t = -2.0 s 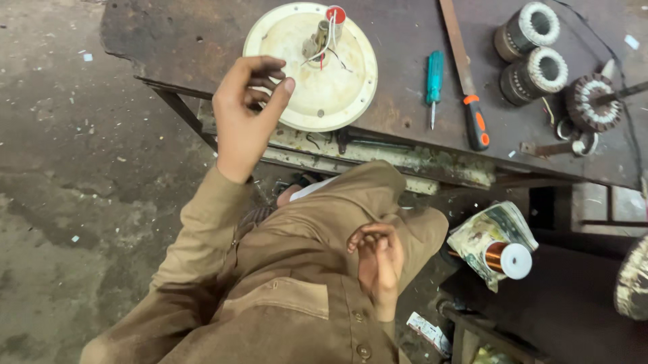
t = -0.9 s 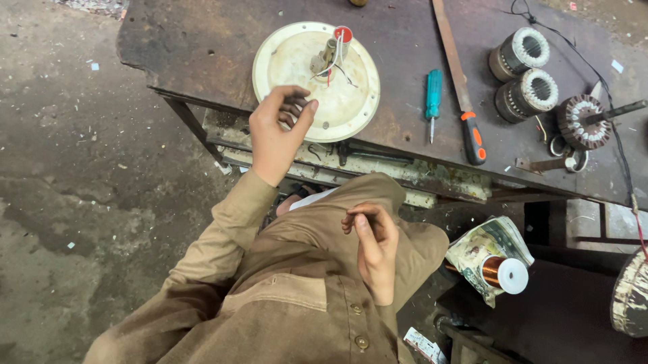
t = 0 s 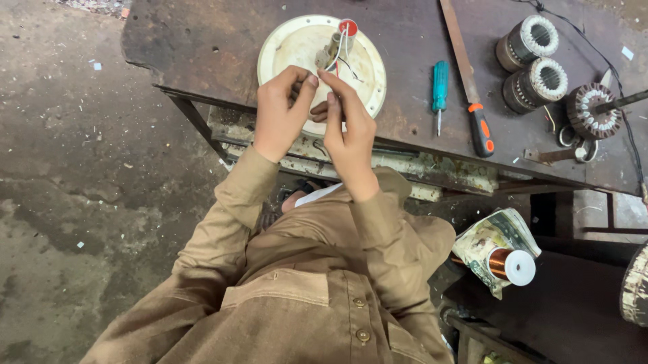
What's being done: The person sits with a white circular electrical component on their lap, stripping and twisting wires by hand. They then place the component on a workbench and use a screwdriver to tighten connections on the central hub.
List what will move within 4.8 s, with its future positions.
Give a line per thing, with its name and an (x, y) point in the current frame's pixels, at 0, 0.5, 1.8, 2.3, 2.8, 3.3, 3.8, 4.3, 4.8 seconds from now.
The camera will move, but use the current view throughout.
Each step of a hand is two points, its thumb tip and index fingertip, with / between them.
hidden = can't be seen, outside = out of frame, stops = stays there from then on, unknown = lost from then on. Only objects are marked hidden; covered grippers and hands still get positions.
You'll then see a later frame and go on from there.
blue-handled screwdriver: hidden hidden hidden hidden hidden hidden hidden (384, 111) (388, 127)
left hand: (312, 78)/(312, 83) (318, 93)/(315, 77) (326, 82)/(326, 58) (328, 85)/(325, 62) (326, 83)/(323, 62) (324, 85)/(354, 48) (322, 84)/(350, 66) (326, 80)/(345, 57) (327, 81)/(339, 54)
right hand: (328, 97)/(323, 78) (337, 82)/(340, 72) (346, 89)/(346, 81) (341, 85)/(345, 78) (340, 84)/(344, 73) (346, 91)/(347, 75) (378, 107)/(385, 97) (381, 117)/(392, 112) (407, 154)/(417, 149)

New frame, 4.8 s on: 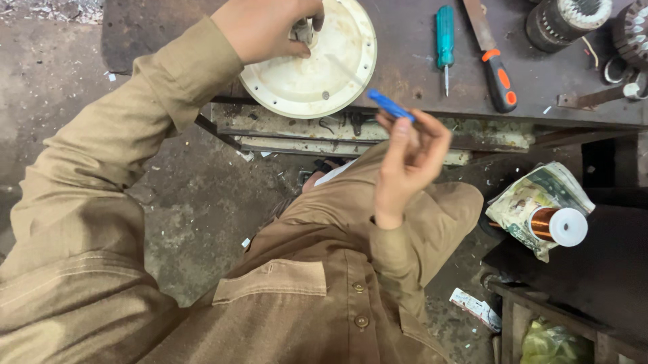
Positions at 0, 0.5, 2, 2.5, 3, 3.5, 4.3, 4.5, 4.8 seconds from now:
blue-handled screwdriver: (375, 95) (348, 91) (346, 89) (347, 89) (348, 86) (348, 87) (341, 94) stops
right hand: (401, 122)/(411, 115) (372, 117)/(382, 113) (370, 118)/(378, 114) (371, 109)/(369, 102) (350, 95)/(363, 99) (345, 93)/(363, 96) (350, 89)/(342, 112) (344, 94)/(355, 97) (347, 89)/(345, 108)

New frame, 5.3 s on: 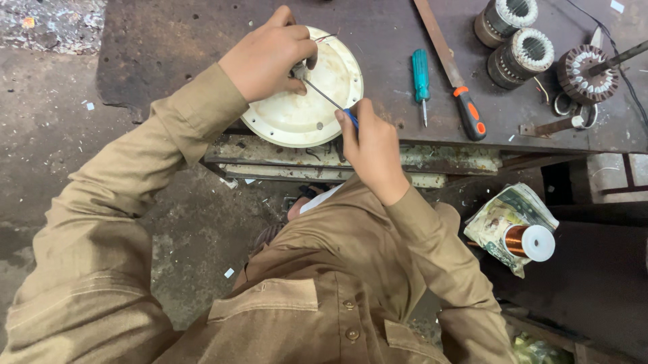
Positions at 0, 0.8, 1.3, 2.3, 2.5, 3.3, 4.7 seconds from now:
blue-handled screwdriver: (345, 111) (326, 112) (321, 114) (323, 111) (322, 105) (329, 106) (307, 91)
left hand: (298, 93)/(308, 62) (292, 96)/(305, 64) (292, 100)/(308, 67) (292, 101)/(308, 67) (293, 100)/(308, 67) (291, 92)/(286, 33) (298, 99)/(294, 35)
right hand: (338, 112)/(353, 119) (325, 113)/(326, 131) (319, 125)/(326, 122) (329, 114)/(321, 110) (324, 115)/(327, 101) (313, 104)/(315, 93) (317, 94)/(308, 81)

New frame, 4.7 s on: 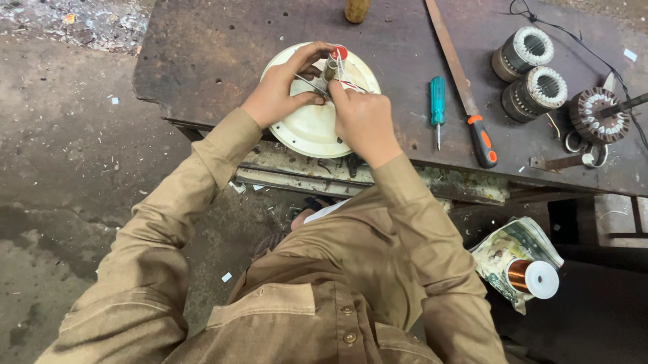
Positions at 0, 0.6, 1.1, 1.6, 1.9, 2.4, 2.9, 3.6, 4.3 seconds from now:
blue-handled screwdriver: (330, 97) (382, 114) (357, 102) (351, 104) (355, 104) (354, 104) (352, 105) (354, 111) (364, 103)
left hand: (320, 104)/(325, 44) (322, 101)/(329, 51) (334, 110)/(333, 103) (323, 110)/(321, 104) (328, 110)/(324, 109) (330, 120)/(327, 112) (328, 114)/(329, 117) (320, 111)/(324, 123) (325, 97)/(320, 80)
right hand: (339, 102)/(332, 89) (361, 106)/(366, 95) (340, 104)/(340, 83) (335, 112)/(338, 93) (340, 112)/(342, 94) (339, 113)/(340, 98) (338, 114)/(339, 98) (342, 113)/(344, 92) (354, 103)/(357, 93)

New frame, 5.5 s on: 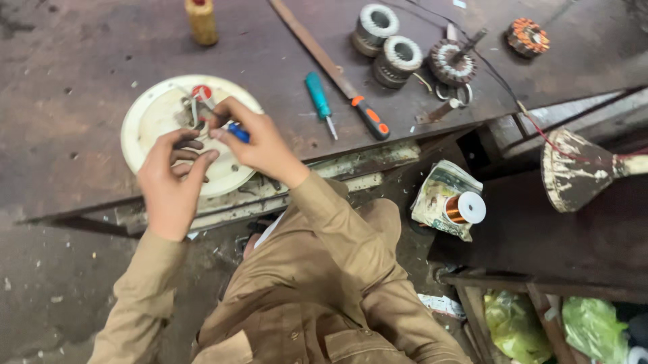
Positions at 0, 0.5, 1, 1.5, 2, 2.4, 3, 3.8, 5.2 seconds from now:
blue-handled screwdriver: (232, 127) (225, 139) (224, 129) (200, 136) (208, 130) (204, 131) (204, 135) (202, 143) (248, 124)
left hand: (213, 151)/(202, 138) (194, 145)/(195, 152) (184, 138)/(165, 114) (190, 136)/(170, 124) (195, 136)/(171, 125) (198, 136)/(171, 127) (197, 133)/(174, 123) (194, 135)/(176, 122) (188, 126)/(181, 103)
right hand: (217, 135)/(221, 118) (212, 145)/(212, 126) (208, 130)/(216, 115) (207, 138)/(193, 125) (216, 132)/(202, 121) (211, 132)/(198, 119) (211, 133)/(200, 121) (214, 136)/(201, 123) (226, 125)/(229, 116)

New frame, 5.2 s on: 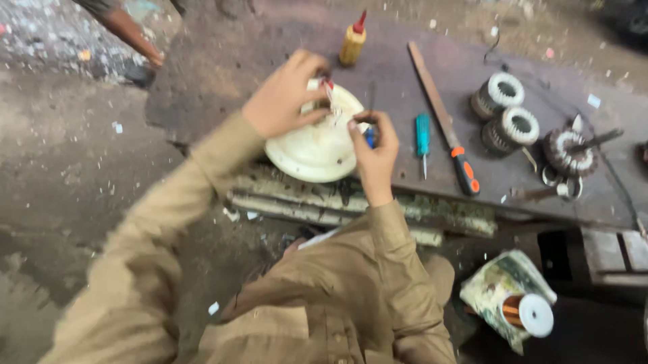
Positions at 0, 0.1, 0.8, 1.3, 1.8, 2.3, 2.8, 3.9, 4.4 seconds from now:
blue-handled screwdriver: (371, 130) (375, 145) (347, 174) (345, 170) (343, 162) (344, 162) (347, 166) stops
left hand: (322, 117)/(327, 97) (318, 115)/(338, 101) (327, 110)/(332, 111) (324, 106)/(327, 107) (318, 110)/(323, 109) (316, 111)/(320, 109) (321, 115)/(328, 111) (321, 118)/(330, 110) (317, 114)/(321, 112)
right hand: (352, 126)/(357, 119) (358, 137)/(360, 133) (339, 175)/(337, 163) (337, 169)/(340, 152) (342, 160)/(338, 146) (345, 159)/(337, 147) (350, 157)/(338, 147) (338, 164)/(352, 145) (341, 162)/(351, 149)

